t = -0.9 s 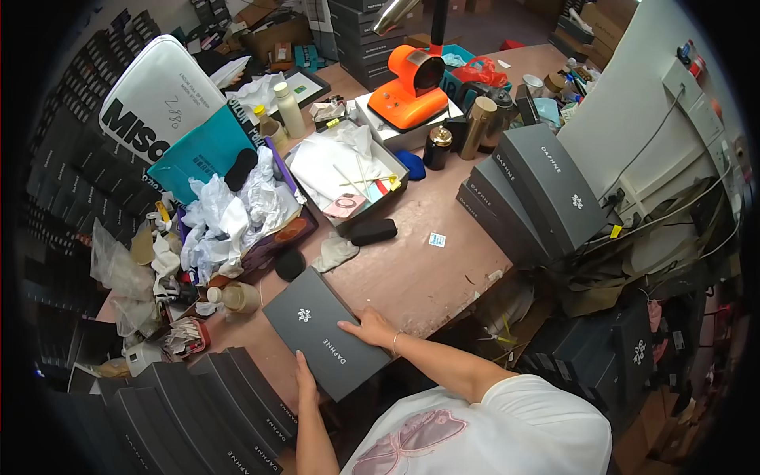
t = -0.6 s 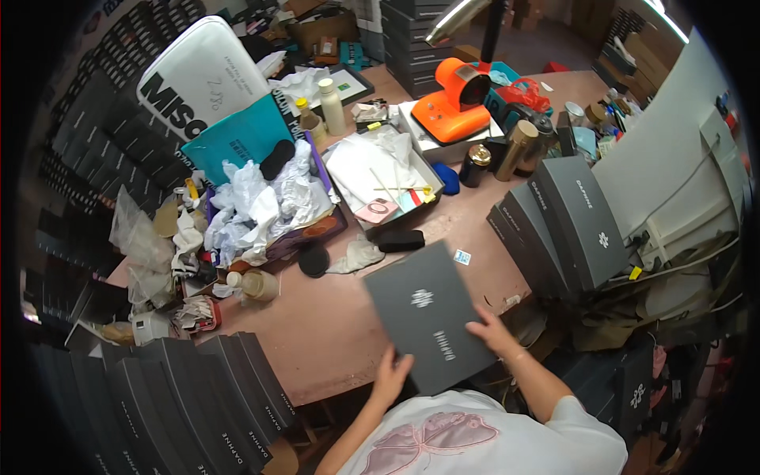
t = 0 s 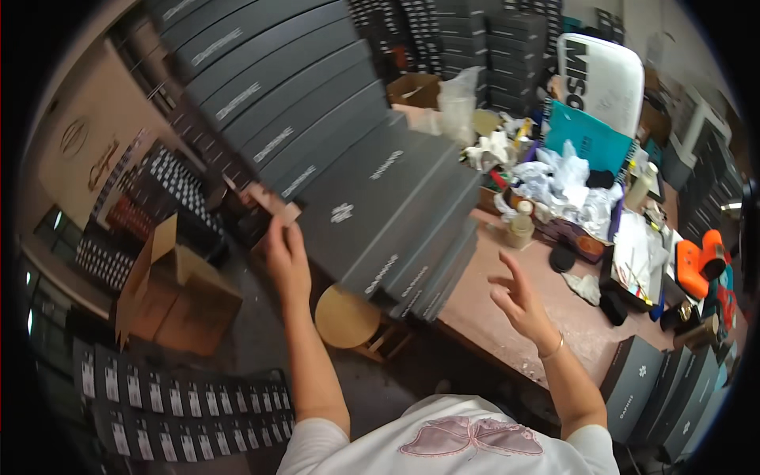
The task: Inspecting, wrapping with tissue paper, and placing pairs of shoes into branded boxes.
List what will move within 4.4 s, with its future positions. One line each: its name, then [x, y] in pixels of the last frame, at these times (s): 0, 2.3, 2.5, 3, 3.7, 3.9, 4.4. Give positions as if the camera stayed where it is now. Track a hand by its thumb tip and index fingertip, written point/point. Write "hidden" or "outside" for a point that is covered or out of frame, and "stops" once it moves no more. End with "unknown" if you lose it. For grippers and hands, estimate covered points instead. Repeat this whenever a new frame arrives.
white tissue shoe bag: hidden [563, 307] [561, 294] [560, 306] [610, 337] stops
translucent white wrapping sheet: hidden [531, 307] [521, 311] [521, 311] [553, 304] [549, 305] [544, 314]
white paper tags: hidden [565, 309] [558, 316] [519, 320] [527, 329] [527, 326] hidden
left hand: [300, 233]/[302, 223] [534, 317]/[535, 299] [545, 311]/[549, 317] [523, 314]/[526, 311] [536, 325]/[534, 318] [538, 325]/[533, 318] [544, 360]/[554, 334]
right hand: [502, 298]/[511, 260] [557, 337]/[563, 312] [554, 335]/[566, 308] [531, 344]/[539, 342] [557, 337]/[563, 324] [578, 345]/[580, 334] [581, 339]/[584, 329]

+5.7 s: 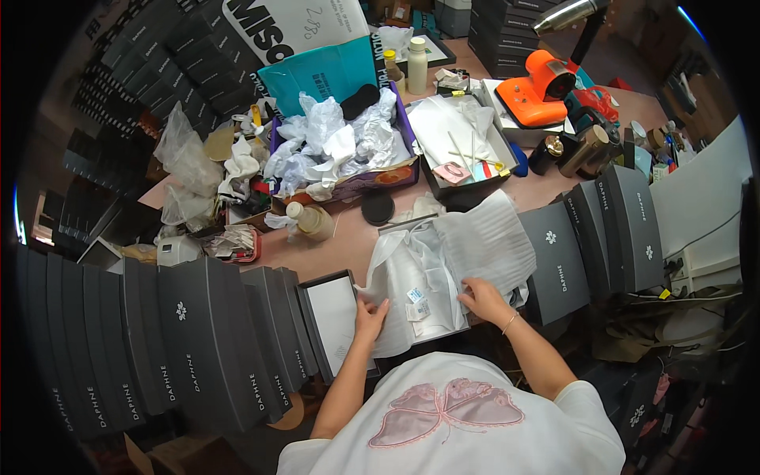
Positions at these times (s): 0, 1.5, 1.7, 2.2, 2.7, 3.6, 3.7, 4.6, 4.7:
gray shoebox base: [424, 283] [429, 295] [414, 283] [405, 289] stops
black pointed slingback shoe: hidden hidden hidden hidden hidden [443, 330] [452, 313] [386, 319] [385, 319]
white tissue shoe bag: [427, 275] [413, 290] [414, 278] [402, 283] [409, 296] [395, 352] [402, 340] [314, 311] [314, 311]
translucent white wrapping sheet: [481, 243] [444, 234] [411, 228] [402, 261] stops
small blue-and-white packet: [416, 297] hidden [407, 313] hidden hidden [386, 303] stops
left hand: [386, 301]/[365, 295] [390, 285]/[381, 280] [372, 286]/[373, 270] [386, 302]/[384, 291] [376, 289]/[412, 280] [359, 345]/[377, 348] [357, 349]/[375, 345] [402, 343]/[391, 318] [400, 344]/[390, 321]
right hand: [460, 295]/[466, 286] [455, 261]/[449, 256] [455, 252]/[428, 261] [413, 288]/[406, 257] [427, 277]/[422, 266] [453, 330]/[441, 312] [469, 310]/[460, 296] [386, 321]/[390, 301] [386, 322]/[391, 305]

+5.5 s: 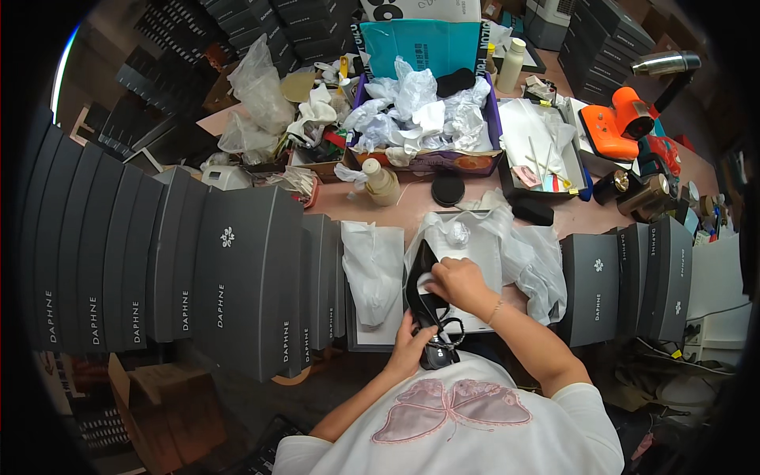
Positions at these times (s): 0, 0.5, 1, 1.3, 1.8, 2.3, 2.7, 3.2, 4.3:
black pointed slingback shoe: [426, 302] [426, 305] [419, 300] [419, 301] [416, 313] [418, 317] [410, 309] [418, 306] [409, 310]
white foam toe insert: [427, 280] [438, 270] [449, 259] [461, 247] [461, 247] [461, 247] [455, 242] [416, 282] [410, 298]
left hand: [434, 326]/[426, 307] [430, 334]/[423, 309] [427, 326]/[415, 303] [427, 323]/[417, 295] [392, 260]/[404, 263] [393, 268]/[410, 265] [423, 325]/[405, 301] [432, 328]/[416, 292] [414, 335]/[408, 306]
right hand: [433, 284]/[440, 278] [429, 297]/[429, 293] [436, 290]/[440, 271] [395, 283]/[409, 280] [388, 321]/[406, 298] [418, 360]/[420, 328] [455, 249]/[464, 223] [432, 297]/[426, 276] [460, 285]/[461, 269]

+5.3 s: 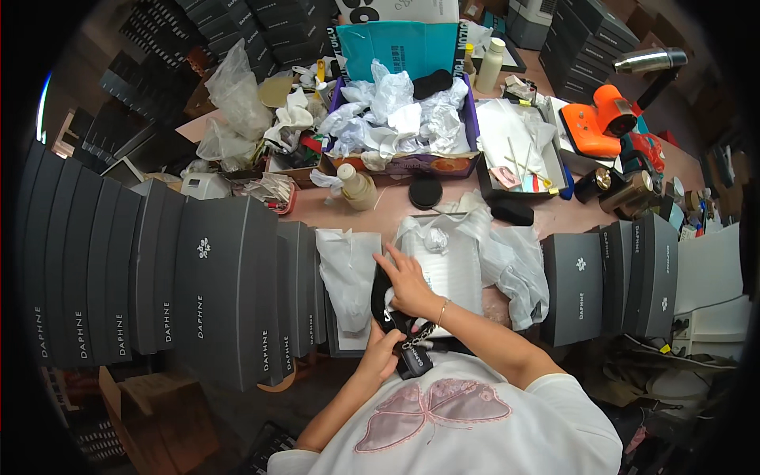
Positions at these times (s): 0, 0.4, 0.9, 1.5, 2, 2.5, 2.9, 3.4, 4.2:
black pointed slingback shoe: [394, 313] [386, 305] [393, 309] [401, 312] [408, 311] [420, 308] [371, 297] [357, 298] [441, 309]
crumpled white paper wad: [436, 240] [436, 240] [434, 238] [424, 302] [414, 291] [424, 288] hidden hidden [424, 272]
left hand: [402, 336]/[392, 306] [404, 333]/[389, 306] [406, 337]/[393, 310] [415, 330]/[404, 301] [419, 329]/[411, 295] [424, 329]/[419, 295] [383, 281]/[410, 265] [377, 288]/[409, 265] [382, 273]/[422, 263]
right hand: [397, 290]/[376, 254] [396, 293]/[402, 287] [436, 259]/[434, 245] [431, 309]/[423, 294] [418, 305]/[421, 277] [417, 292]/[421, 264] [419, 367]/[413, 318] [399, 375]/[399, 331] [475, 354]/[446, 331]

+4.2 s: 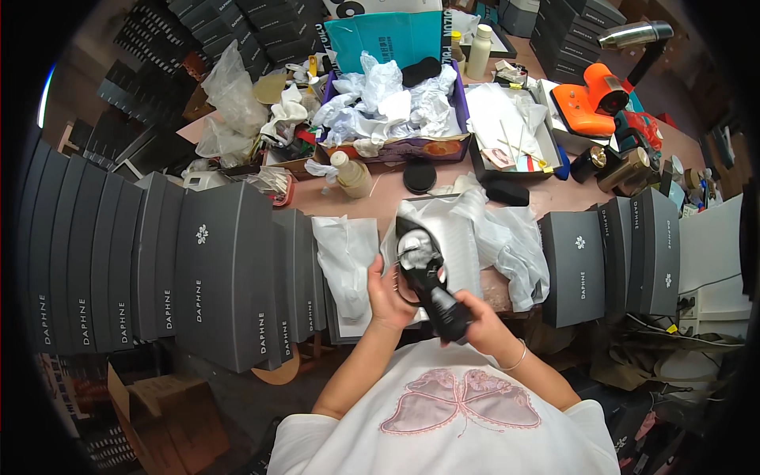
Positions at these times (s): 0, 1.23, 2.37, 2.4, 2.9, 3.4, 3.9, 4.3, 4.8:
black pointed slingback shoe: [426, 277] [365, 269] [368, 284] stops
black pointed slingback shoe: hidden hidden [484, 277] [491, 264] [430, 285] [412, 291] [413, 287] [412, 289] [398, 294]
white tissue shoe bag: [517, 253] [509, 243] [375, 233] [376, 225] [414, 221] stops
crumpled white paper wad: [416, 251] [355, 259] hidden hidden [364, 270] stops
crumpled white paper wad: hidden hidden [474, 247] [474, 247] [429, 267] [409, 271] [413, 265] [414, 270] [429, 248]
left hand: [376, 255]/[416, 245] [336, 233]/[318, 222] [333, 235]/[350, 222] [337, 235]/[350, 221] [435, 285]/[444, 286] [434, 316]/[416, 286] [433, 311]/[418, 282] [430, 313]/[416, 285] [416, 314]/[408, 295]
right hand: [470, 330]/[442, 310] [507, 279]/[525, 249] [497, 307]/[507, 278] [510, 303]/[522, 276] [474, 277]/[471, 265] [414, 278]/[417, 263] [414, 275]/[416, 260] [420, 284]/[425, 274] [448, 245]/[448, 235]

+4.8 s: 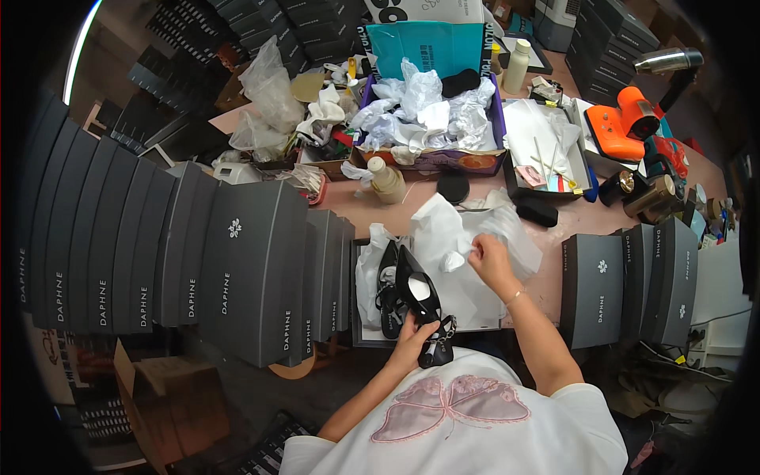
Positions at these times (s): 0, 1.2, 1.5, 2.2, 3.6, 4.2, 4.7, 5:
black pointed slingback shoe: [422, 303] [432, 301] [432, 307] [435, 309] [442, 295] [447, 298] [440, 303] [435, 302]
crumpled white paper wad: [455, 260] [473, 261] [473, 261] [473, 261] [473, 261] [473, 261] [473, 253] [480, 251]
white foam toe insert: [419, 289] hidden hidden hidden [447, 295] [452, 295] [440, 289] [434, 288]
left hand: [438, 324]/[431, 305] [435, 318]/[436, 299] [407, 248]/[417, 247] [418, 258]/[425, 250] [456, 328]/[432, 288] [460, 329]/[442, 291] [450, 336]/[430, 299] [447, 333]/[426, 299]
right hand: [474, 258]/[475, 248] [413, 275]/[423, 286] [403, 301]/[424, 299] [415, 324]/[427, 303] [461, 318]/[452, 294] [463, 317]/[464, 313] [471, 251]/[468, 246] [487, 262]/[484, 250]

